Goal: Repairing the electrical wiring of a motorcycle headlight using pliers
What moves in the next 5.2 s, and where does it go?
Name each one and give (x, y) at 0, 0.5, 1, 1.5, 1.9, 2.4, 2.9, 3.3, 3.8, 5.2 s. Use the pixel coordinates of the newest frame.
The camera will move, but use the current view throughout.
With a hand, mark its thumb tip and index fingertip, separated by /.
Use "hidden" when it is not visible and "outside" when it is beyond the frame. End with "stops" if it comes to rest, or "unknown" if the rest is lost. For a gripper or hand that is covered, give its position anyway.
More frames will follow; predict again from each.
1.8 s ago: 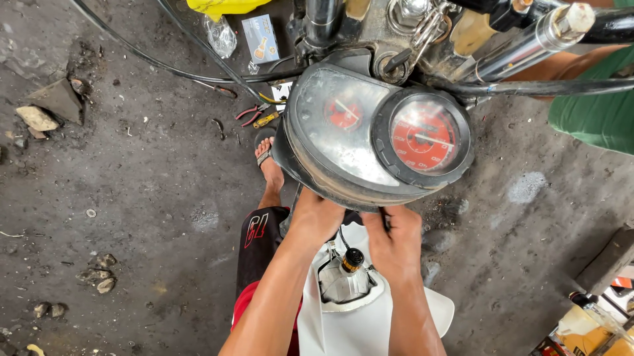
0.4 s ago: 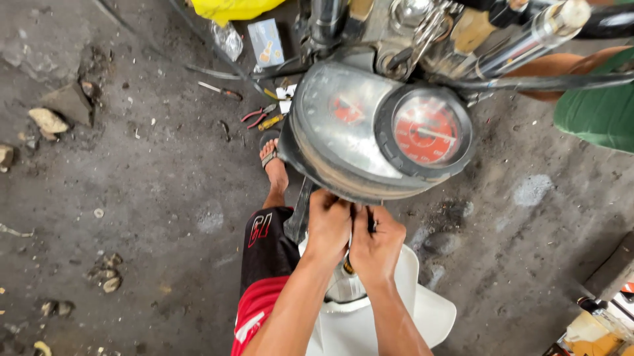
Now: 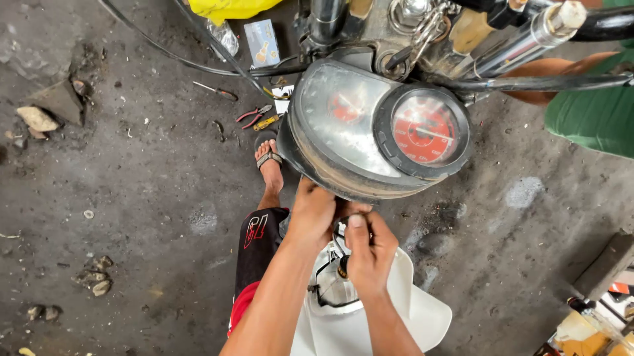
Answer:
headlight wire bundle: (343, 221) (365, 213) (359, 216) (357, 215) (361, 211) (359, 213) (359, 211) (355, 212) (359, 212) (373, 210)
left hand: (334, 188)/(333, 175) (342, 187)/(349, 188) (347, 186)/(353, 187) (344, 184)/(350, 187) (338, 188)/(339, 170) (353, 201)/(360, 197) (351, 182)/(354, 185) (347, 181)/(350, 183) (348, 182)/(349, 183) (358, 188)/(371, 190)
right hand: (358, 219)/(356, 240) (396, 223)/(379, 212) (380, 209)/(382, 209) (369, 207)/(369, 214) (381, 207)/(378, 212) (370, 219)/(368, 222) (388, 199)/(383, 200) (387, 200)/(383, 200) (380, 198)/(374, 199) (392, 199)/(386, 197)

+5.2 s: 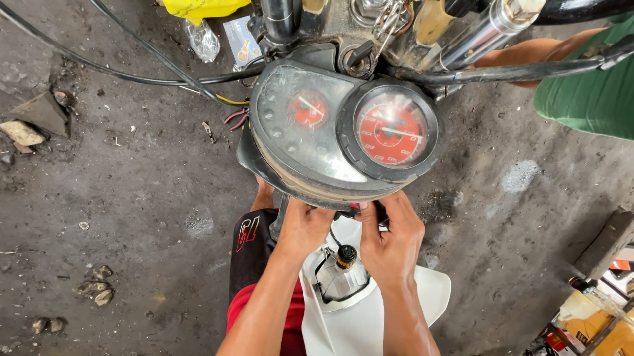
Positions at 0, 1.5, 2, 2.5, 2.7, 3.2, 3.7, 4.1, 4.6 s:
headlight wire bundle: (353, 209) (348, 220) (351, 222) (351, 221) (347, 223) (350, 222) (349, 225) (342, 225) (341, 224)
left hand: (338, 186)/(351, 187) (339, 200)/(352, 182) (333, 208)/(350, 193) (338, 210)/(351, 198) (327, 213)/(342, 199) (334, 200)/(349, 178) (337, 207)/(352, 195) (330, 209)/(344, 199) (329, 210)/(340, 201)
right hand: (370, 197)/(364, 195) (364, 196)/(355, 194) (367, 201)/(365, 195) (365, 199)/(361, 188) (355, 204)/(352, 193) (363, 198)/(358, 196) (366, 206)/(364, 190) (359, 207)/(352, 195) (359, 206)/(353, 202)

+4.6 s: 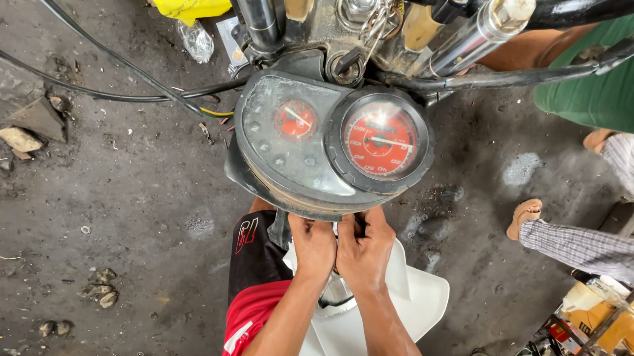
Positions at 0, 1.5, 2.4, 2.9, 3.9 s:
headlight wire bundle: (336, 227) (324, 227) (309, 230) (328, 230) (339, 215)
left hand: (325, 213)/(335, 204) (313, 229)/(294, 218) (299, 229)/(282, 229) (328, 171)/(313, 164) (342, 190)/(339, 184)
right hand: (353, 210)/(347, 206) (322, 233)/(332, 228) (304, 249)/(303, 234) (352, 235)/(352, 222) (350, 215)/(349, 214)

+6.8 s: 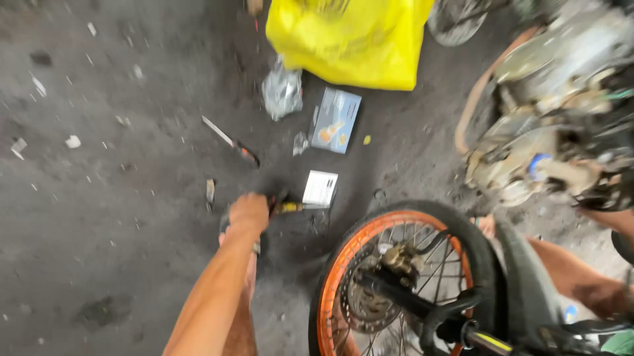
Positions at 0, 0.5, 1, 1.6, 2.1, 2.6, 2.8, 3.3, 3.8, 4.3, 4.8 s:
red and black pliers: (272, 203) (382, 350) outside outside outside outside outside outside outside outside outside

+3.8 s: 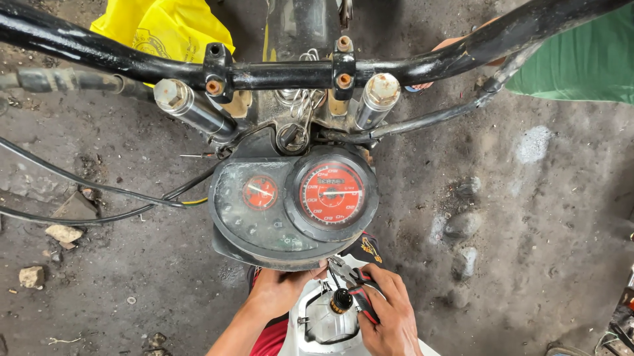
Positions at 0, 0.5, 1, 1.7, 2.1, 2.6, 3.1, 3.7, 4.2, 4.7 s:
red and black pliers: (357, 287) (355, 286) (356, 287) (355, 285) (356, 284) (353, 286) (354, 286) (351, 285) (373, 276) (350, 283)
left hand: (322, 264)/(323, 270) (320, 262)/(318, 276) (308, 264)/(315, 248) (324, 261)/(329, 250) (326, 265)/(326, 247) (324, 265)/(323, 251) (323, 265)/(329, 252) (318, 267)/(321, 269) (317, 265)/(325, 264) (321, 273)/(321, 266)
right hand: (367, 307)/(357, 289) (366, 308)/(358, 292) (365, 313)/(353, 290) (364, 305)/(356, 285) (369, 308)/(358, 290) (364, 309)/(355, 288) (367, 307)/(354, 287) (368, 311)/(354, 288) (375, 302)/(377, 286) (321, 279)/(325, 271)

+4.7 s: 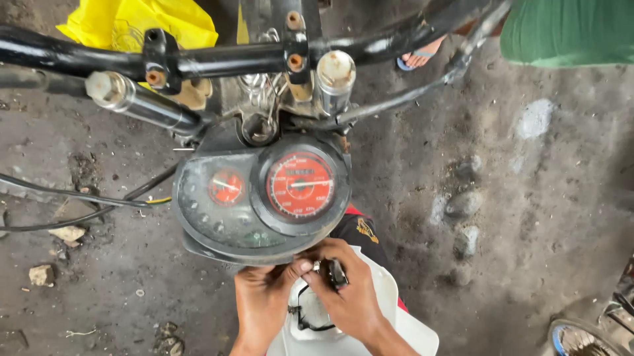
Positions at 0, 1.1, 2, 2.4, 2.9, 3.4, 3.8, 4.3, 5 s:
red and black pliers: (338, 274) (363, 265) (371, 253) (387, 248) (414, 241) (416, 237) (398, 237) (400, 241) (405, 242)
headlight wire bundle: (313, 265) (330, 257) (334, 230) (341, 233) (363, 229) (366, 229) (355, 232) (358, 235) (362, 235)
left hand: (308, 265)/(308, 257) (306, 208)/(307, 213) (301, 212)/(317, 212) (305, 228)/(306, 223) (305, 222)/(298, 228) (296, 224)/(289, 227) (291, 229)/(282, 212) (285, 216)/(279, 207) (309, 211)/(301, 207)
right hand: (307, 271)/(312, 263) (341, 256)/(338, 256) (347, 238)/(347, 241) (361, 232)/(359, 234) (385, 223)/(381, 225) (387, 222)/(383, 225) (366, 232)/(366, 235) (372, 236)/(371, 237) (377, 235)/(373, 241)

